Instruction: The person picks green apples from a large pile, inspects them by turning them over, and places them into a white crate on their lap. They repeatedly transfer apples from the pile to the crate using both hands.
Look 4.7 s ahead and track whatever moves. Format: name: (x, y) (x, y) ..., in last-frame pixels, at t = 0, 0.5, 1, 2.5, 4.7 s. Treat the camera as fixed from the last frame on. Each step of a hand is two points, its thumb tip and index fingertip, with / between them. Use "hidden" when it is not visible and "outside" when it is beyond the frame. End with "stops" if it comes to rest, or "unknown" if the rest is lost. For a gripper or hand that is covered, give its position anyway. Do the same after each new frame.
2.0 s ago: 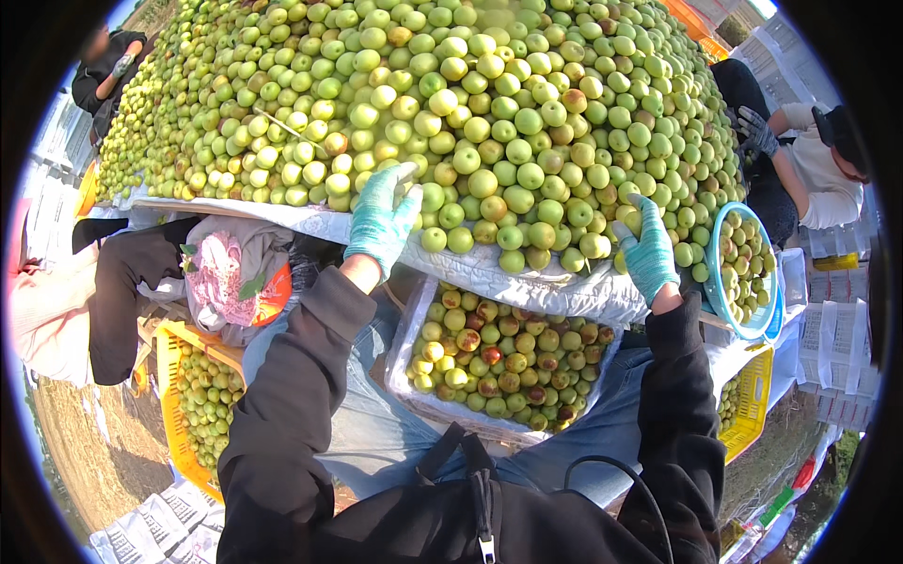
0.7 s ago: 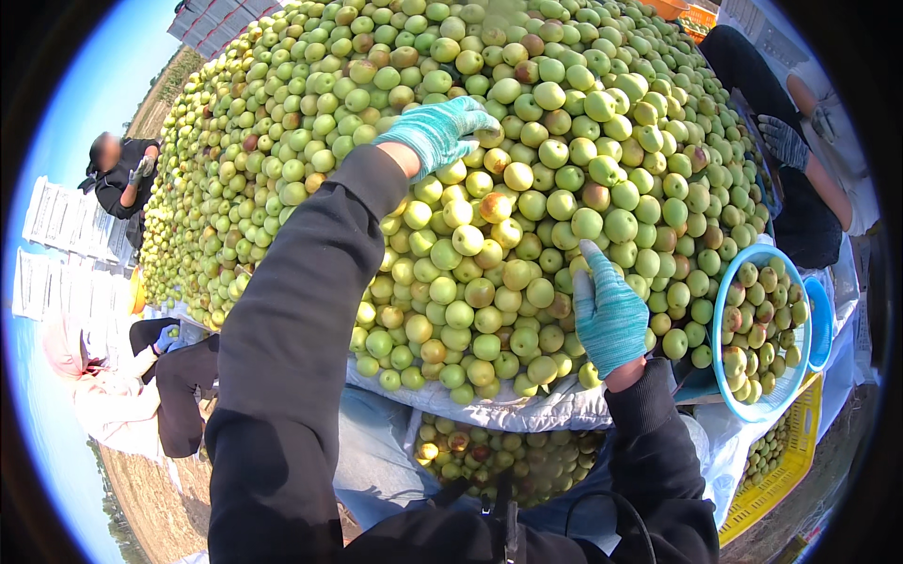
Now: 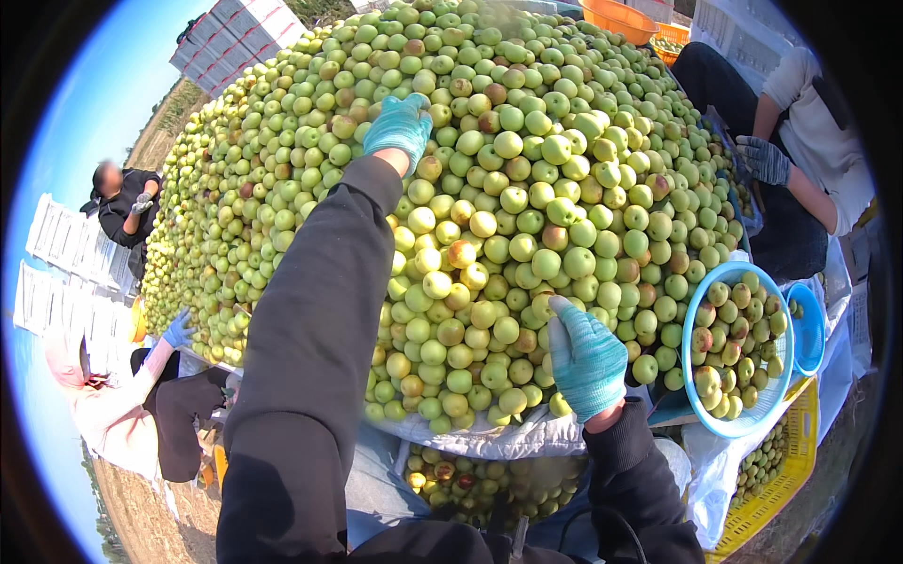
red-blushed apple: hidden hidden hidden (356, 120) (427, 442)
left hand: (431, 119)/(423, 107) (477, 122)/(458, 97) (507, 117)/(495, 100) (356, 136)/(349, 105) (440, 465)/(440, 429)
right hand: (553, 323)/(556, 301) (534, 326)/(536, 307) (527, 319)/(527, 302) (518, 329)/(516, 311) (507, 470)/(527, 413)

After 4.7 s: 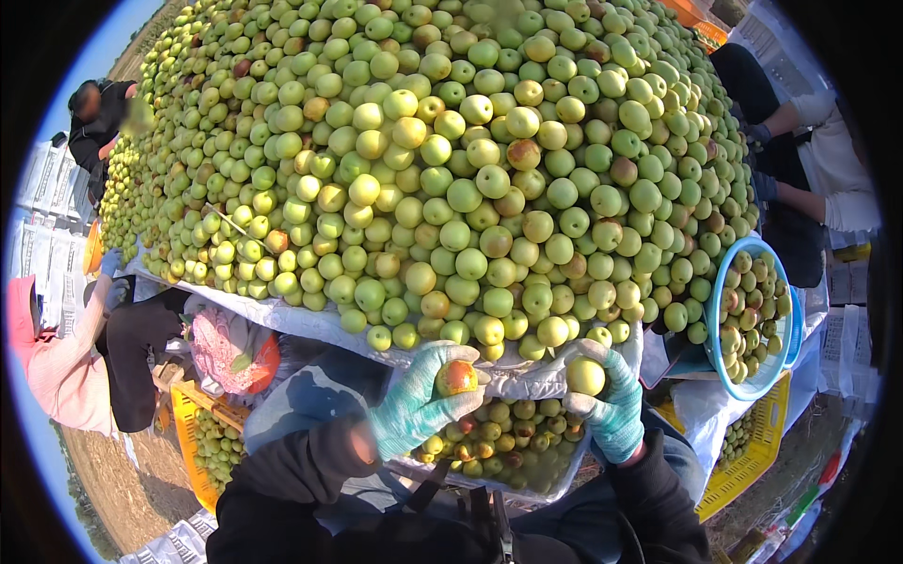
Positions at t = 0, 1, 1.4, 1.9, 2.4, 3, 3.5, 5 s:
red-blushed apple: (457, 378) (358, 379) (378, 399) hidden hidden hidden hidden (383, 356)
pale green apple: (586, 375) (426, 403) hidden hidden hidden hidden hidden hidden
left hand: (474, 407)/(473, 361) (372, 398)/(363, 367) (381, 415)/(377, 387) (392, 443)/(390, 421) (387, 422)/(382, 406) (373, 390)/(369, 376) (407, 409)/(413, 389) (386, 372)/(381, 339)
right hand: (562, 413)/(581, 347) (431, 418)/(428, 393) (439, 421)/(442, 402) (440, 454)/(455, 427) (463, 441)/(471, 422) (529, 451)/(535, 444) (440, 435)/(452, 415) (457, 381)/(465, 368)

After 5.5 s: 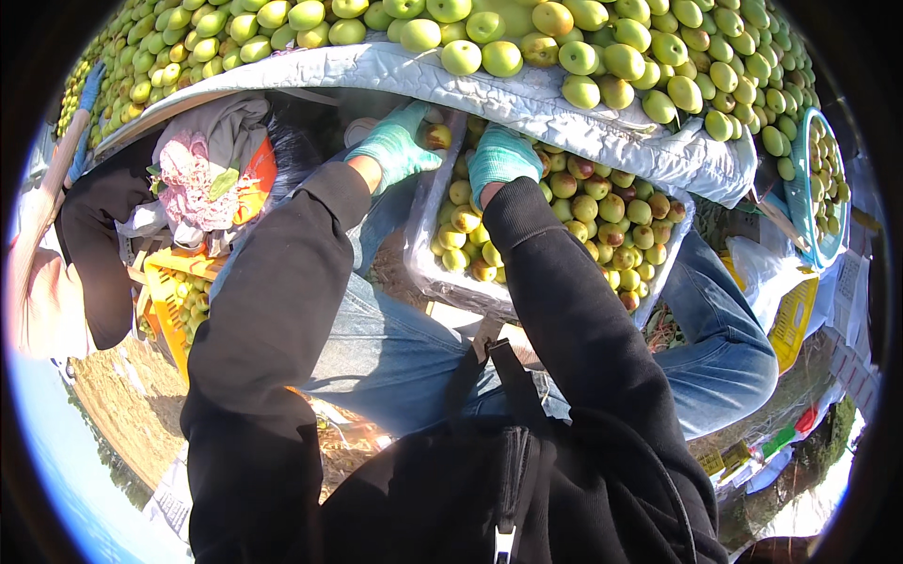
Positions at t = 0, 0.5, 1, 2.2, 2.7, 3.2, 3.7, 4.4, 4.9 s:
red-blushed apple: (437, 137) (460, 145) (484, 154) hidden hidden hidden hidden hidden hidden
green apple with brown patch: hidden hidden hidden hidden hidden hidden hidden (611, 3) (570, 260)
left hand: (439, 157)/(435, 115) (459, 163)/(451, 126) (480, 174)/(484, 143) (572, 201)/(556, 181) (555, 126)/(554, 122) (555, 115)/(554, 112) (547, 97)/(534, 102) (331, 78)/(336, 59) (309, 150)/(340, 108)
right hand: (468, 156)/(494, 128) (481, 164)/(517, 140) (622, 188)/(594, 167) outside unknown

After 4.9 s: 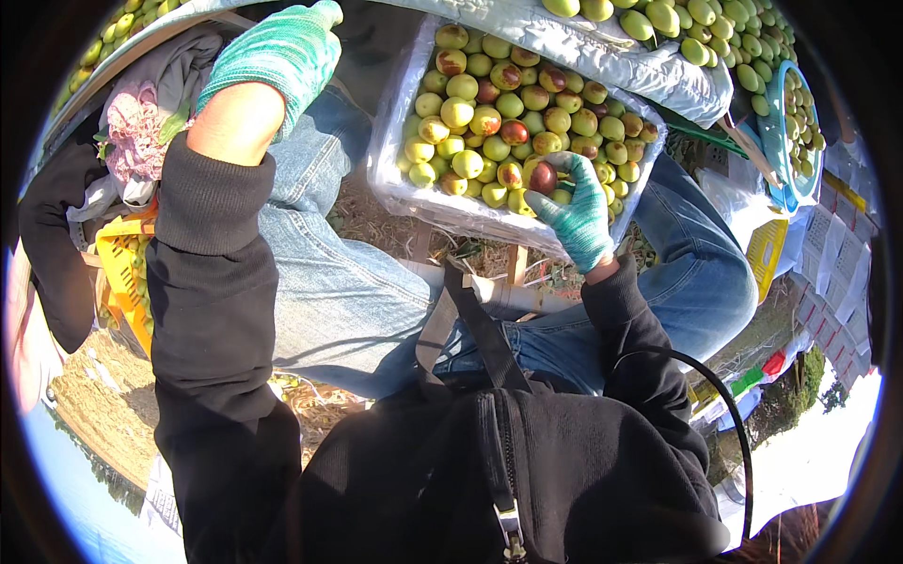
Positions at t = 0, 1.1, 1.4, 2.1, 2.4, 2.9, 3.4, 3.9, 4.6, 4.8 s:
green apple with brown patch: (540, 176) (488, 135) (506, 152) (506, 152) (506, 152) (506, 152) (506, 152) (506, 152) hidden hidden
red-spotted green apple: hidden hidden hidden (608, 212) (639, 204) (608, 175) hidden hidden hidden hidden
yellow-green apple: hidden hidden hidden hidden hidden (525, 155) (505, 197) (506, 201) hidden hidden
left hand: (274, 45)/(309, 7) (363, 98)/(371, 76) (425, 121)/(439, 102) (489, 135)/(506, 124) (535, 139)/(542, 130) (518, 182)/(529, 141) (507, 225)/(516, 178) (505, 227)/(513, 180) (585, 167)/(586, 161) (585, 157)/(593, 141)
right hand: (529, 197)/(550, 162) (498, 160)/(501, 135) (518, 194)/(539, 165) (600, 219)/(610, 198) (631, 206)/(644, 194) (600, 184)/(620, 166) (554, 165)/(566, 136) (578, 195)/(588, 182) (667, 210)/(658, 189) (651, 211)/(645, 192)

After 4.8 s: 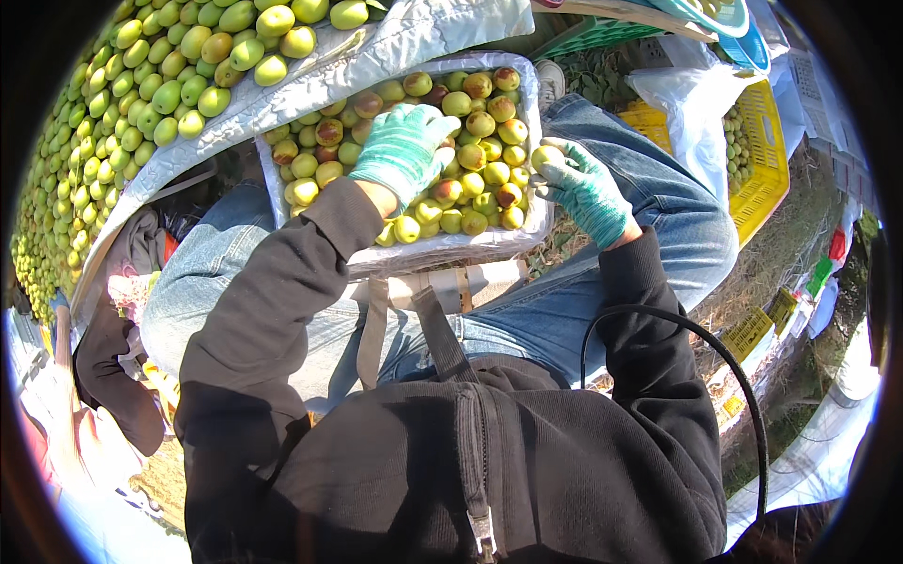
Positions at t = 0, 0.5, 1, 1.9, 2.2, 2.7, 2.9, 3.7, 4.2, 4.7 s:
small green apple: (547, 159) (485, 208) (494, 189) hidden hidden hidden hidden hidden hidden hidden
left hand: (444, 153)/(447, 129) (312, 170)/(320, 136) (320, 175)/(322, 152) (358, 150)/(364, 127) (354, 139)/(361, 115) (352, 136)/(362, 120) (350, 139)/(362, 120) (362, 142)/(375, 121) (346, 32)/outside outside
right hand: (548, 162)/(541, 143) (479, 226)/(482, 193) (490, 208)/(491, 170) outside outside outside unknown

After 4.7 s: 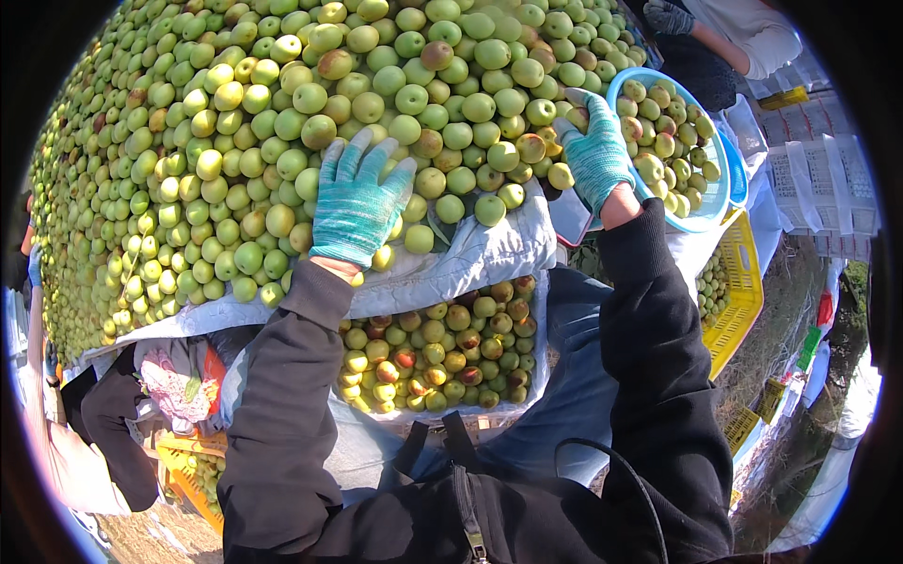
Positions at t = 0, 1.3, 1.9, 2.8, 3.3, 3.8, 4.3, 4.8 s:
oval yellowish-green apple: (576, 120) (594, 198) (506, 290) (525, 337) (541, 287) (648, 162) hidden hidden
left hand: (405, 190)/(410, 165) (329, 284)/(331, 258) (308, 284)/(309, 257) (332, 282)/(341, 257) (337, 284)/(342, 260) (350, 274)/(356, 251) (357, 274)/(365, 251) (406, 371)/(419, 353)
right hand: (555, 120)/(565, 94) (571, 208)/(584, 171) (500, 307)/(504, 277) (521, 350)/(524, 325) (522, 306)/(544, 269) (634, 174)/(648, 154) (719, 207)/(716, 204) (721, 221)/(711, 214)

